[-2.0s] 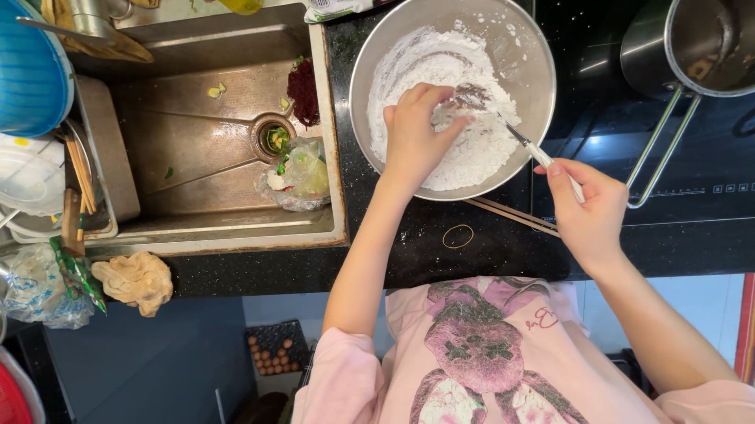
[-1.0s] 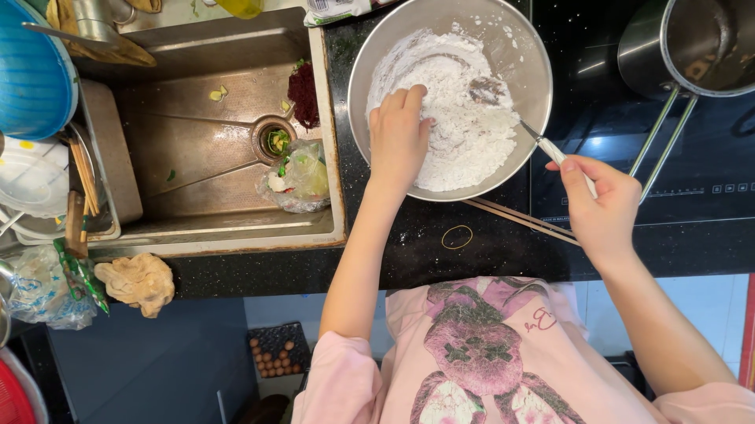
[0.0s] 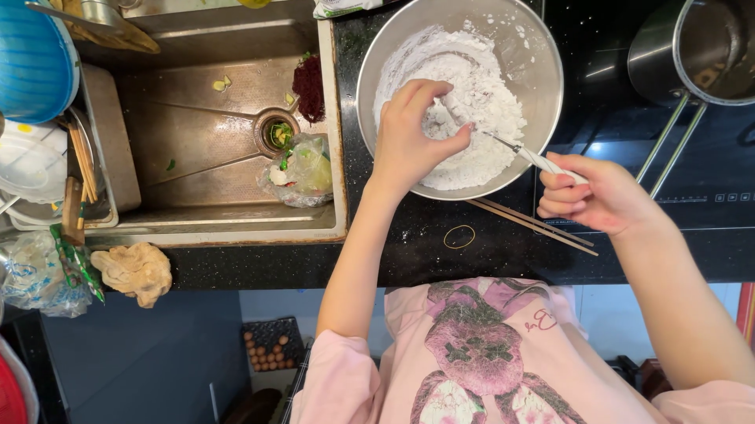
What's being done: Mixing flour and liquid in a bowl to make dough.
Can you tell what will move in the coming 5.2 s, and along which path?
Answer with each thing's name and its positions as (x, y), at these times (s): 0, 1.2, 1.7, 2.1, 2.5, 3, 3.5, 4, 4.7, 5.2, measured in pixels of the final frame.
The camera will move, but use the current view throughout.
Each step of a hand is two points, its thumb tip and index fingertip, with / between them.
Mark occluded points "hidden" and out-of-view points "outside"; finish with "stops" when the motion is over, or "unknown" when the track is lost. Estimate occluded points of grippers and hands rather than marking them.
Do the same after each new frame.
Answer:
white-handled fork: (517, 150) (522, 153) (523, 162) (522, 157) (527, 159) (523, 157) (526, 157) (536, 151) (521, 107) (440, 37)
crumbly white flour dough: (460, 111) (460, 111) (460, 111) (460, 111) (460, 111) (460, 111) (460, 111) (460, 111) (460, 111) (443, 118)
left hand: (467, 128)/(450, 93) (465, 125)/(460, 91) (436, 118)/(443, 108) (470, 136)/(461, 101) (440, 114)/(443, 103) (454, 132)/(456, 101) (470, 136)/(473, 92) (437, 112)/(438, 99) (417, 111)/(430, 94) (364, 86)/(361, 69)
right hand: (553, 156)/(577, 182) (564, 162)/(581, 188) (561, 170)/(582, 194) (560, 167)/(578, 191) (564, 170)/(582, 192) (559, 167)/(581, 189) (561, 168)/(583, 190) (574, 166)/(595, 191) (559, 127)/(557, 118) (448, 36)/(437, 22)

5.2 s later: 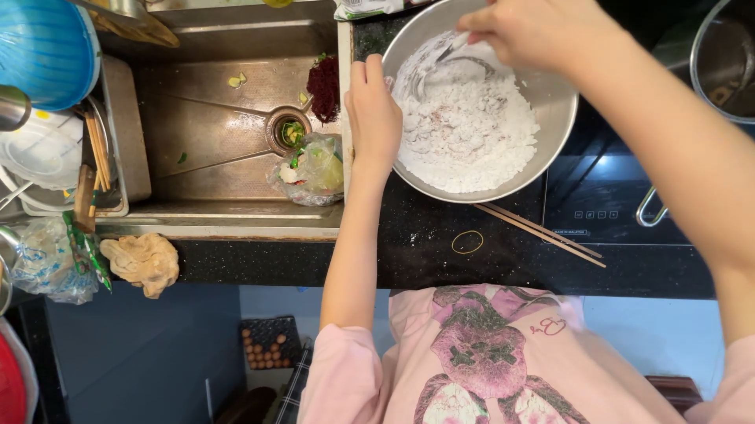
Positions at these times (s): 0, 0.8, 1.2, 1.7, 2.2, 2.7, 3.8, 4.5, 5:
steel mixing bowl: (477, 100) (475, 111) (475, 114) (475, 114) (478, 118) (480, 119) (483, 106) (479, 103) (482, 110)
white-handled fork: (465, 38) (494, 180) (512, 128) (502, 126) (532, 117) (519, 169) (484, 166) (512, 149) (509, 164)
left hand: (385, 83)/(383, 65) (382, 130)/(379, 116) (383, 131)/(380, 115) (386, 135)/(385, 120) (385, 135)/(387, 120) (390, 132)/(391, 117) (403, 124)/(402, 109) (390, 122)/(388, 106) (391, 120)/(394, 105)
right hand: (473, 37)/(463, 22) (501, 178)/(509, 198) (531, 144)/(541, 142) (509, 123)/(520, 145) (549, 120)/(576, 140) (526, 181)/(545, 179) (497, 159)/(500, 180) (522, 151)/(538, 168) (515, 164)/(534, 179)

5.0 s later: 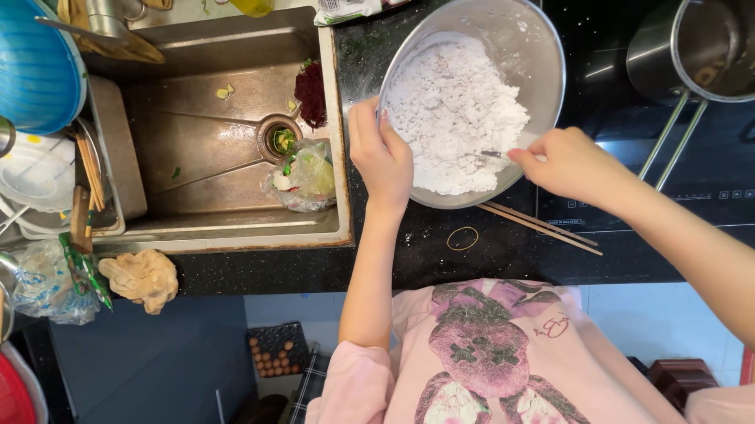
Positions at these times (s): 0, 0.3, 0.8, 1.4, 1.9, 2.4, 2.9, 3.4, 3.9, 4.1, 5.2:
steel mixing bowl: (472, 101) (463, 102) (455, 107) stops
white-handled fork: (505, 155) (519, 144) (523, 131) (524, 136) (530, 129) (527, 137) (525, 139) (531, 137) (534, 140) (534, 143) (530, 150)
crumbly white flour dough: (454, 114) (455, 116) (458, 127) (462, 126) (462, 121) (463, 121) (464, 120) (461, 119) (464, 125) stops
left hand: (381, 118)/(383, 102) (370, 112)/(370, 103) (391, 118)/(352, 91) (455, 115)/(439, 95) (473, 124)/(453, 90) (475, 119)/(459, 94) (477, 121)/(470, 93) (475, 126)/(462, 86) (450, 126)/(456, 99) (455, 135)/(451, 113) (459, 124)/(460, 127)
right hand: (510, 155)/(531, 169) (525, 153)/(553, 159) (539, 137)/(542, 142) (543, 140)/(541, 154) (547, 138)/(547, 146) (543, 145)/(546, 147) (541, 149)/(549, 147) (547, 147)/(552, 150) (552, 153)/(560, 144) (553, 156)/(560, 148) (551, 163)/(561, 152)

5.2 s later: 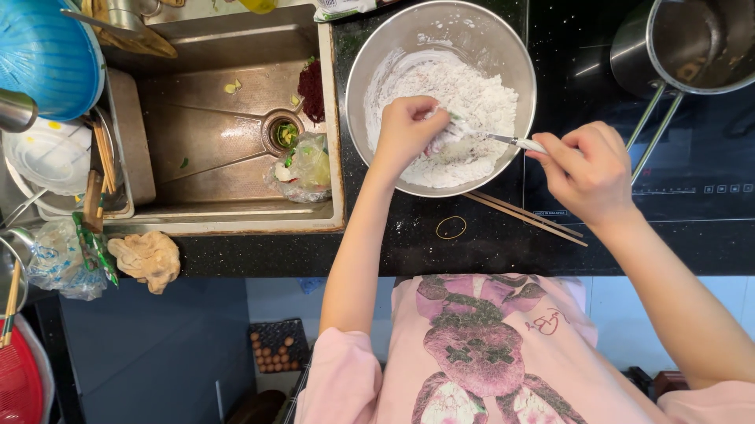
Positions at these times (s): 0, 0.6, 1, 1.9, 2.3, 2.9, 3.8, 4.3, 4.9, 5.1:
white-handled fork: (517, 141) (527, 129) (525, 140) outside (743, 69) (715, 51) stops
left hand: (446, 115)/(447, 118) (440, 117)/(438, 108) (444, 126)/(452, 113) (451, 156)/(444, 108) (422, 139)/(431, 111) (449, 173)/(411, 91) (425, 133)/(420, 86) (426, 114)/(432, 97) (445, 163)/(437, 127) (439, 159)/(432, 126)
right hand: (532, 151)/(541, 139) (543, 143)/(552, 136) (542, 151)/(551, 141) outside outside unknown

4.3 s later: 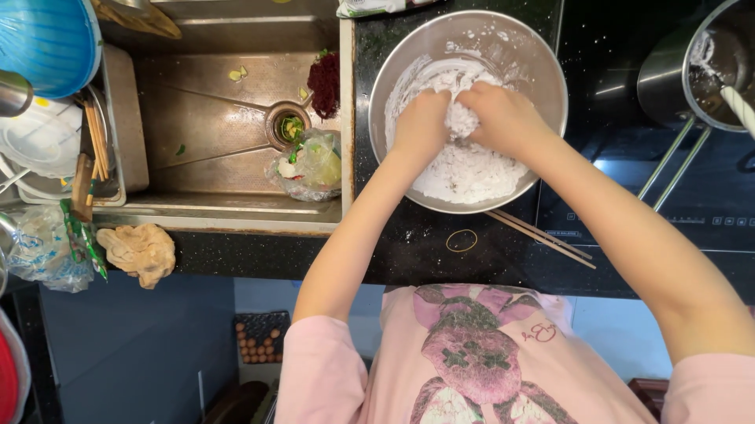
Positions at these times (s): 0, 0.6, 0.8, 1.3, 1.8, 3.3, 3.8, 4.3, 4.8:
left hand: (439, 123)/(446, 106) (454, 175)/(448, 137) (449, 171)/(444, 135) (437, 144)/(448, 104) (447, 187)/(445, 140) (444, 193)/(442, 144) (434, 191)/(431, 124) (450, 152)/(438, 108) (448, 192)/(443, 150)
right hand: (475, 142)/(463, 109) (460, 176)/(461, 136) (463, 168)/(459, 133) (471, 153)/(456, 101) (478, 190)/(462, 142) (482, 191)/(466, 155) (503, 194)/(475, 128) (480, 149)/(473, 109) (468, 196)/(459, 152)

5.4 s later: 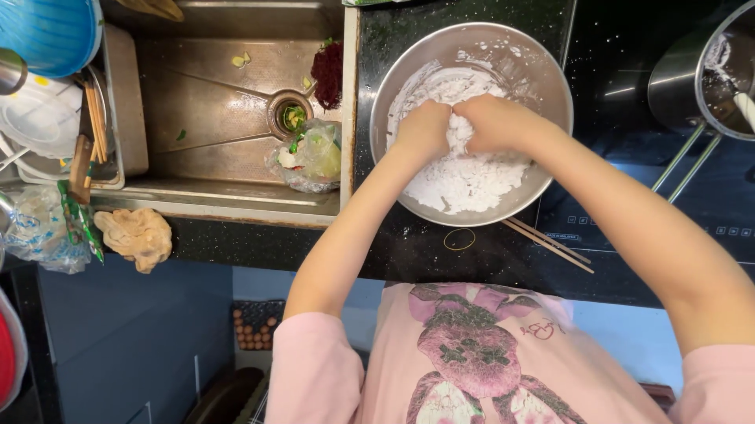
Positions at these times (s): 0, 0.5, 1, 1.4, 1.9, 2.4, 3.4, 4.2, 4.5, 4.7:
left hand: (438, 143)/(444, 113) (451, 197)/(446, 152) (430, 160)/(439, 133) (436, 131)/(450, 101) (423, 172)/(436, 144) (447, 197)/(454, 157) (438, 149)/(444, 132) (427, 159)/(435, 145) (448, 197)/(447, 127) (450, 177)/(448, 139)
right hand: (472, 154)/(453, 110) (471, 204)/(466, 157) (493, 157)/(482, 133) (468, 142)/(461, 99) (516, 170)/(497, 144) (480, 205)/(471, 164) (475, 168)/(462, 127) (497, 160)/(494, 135) (488, 197)/(458, 136) (483, 178)/(462, 138)

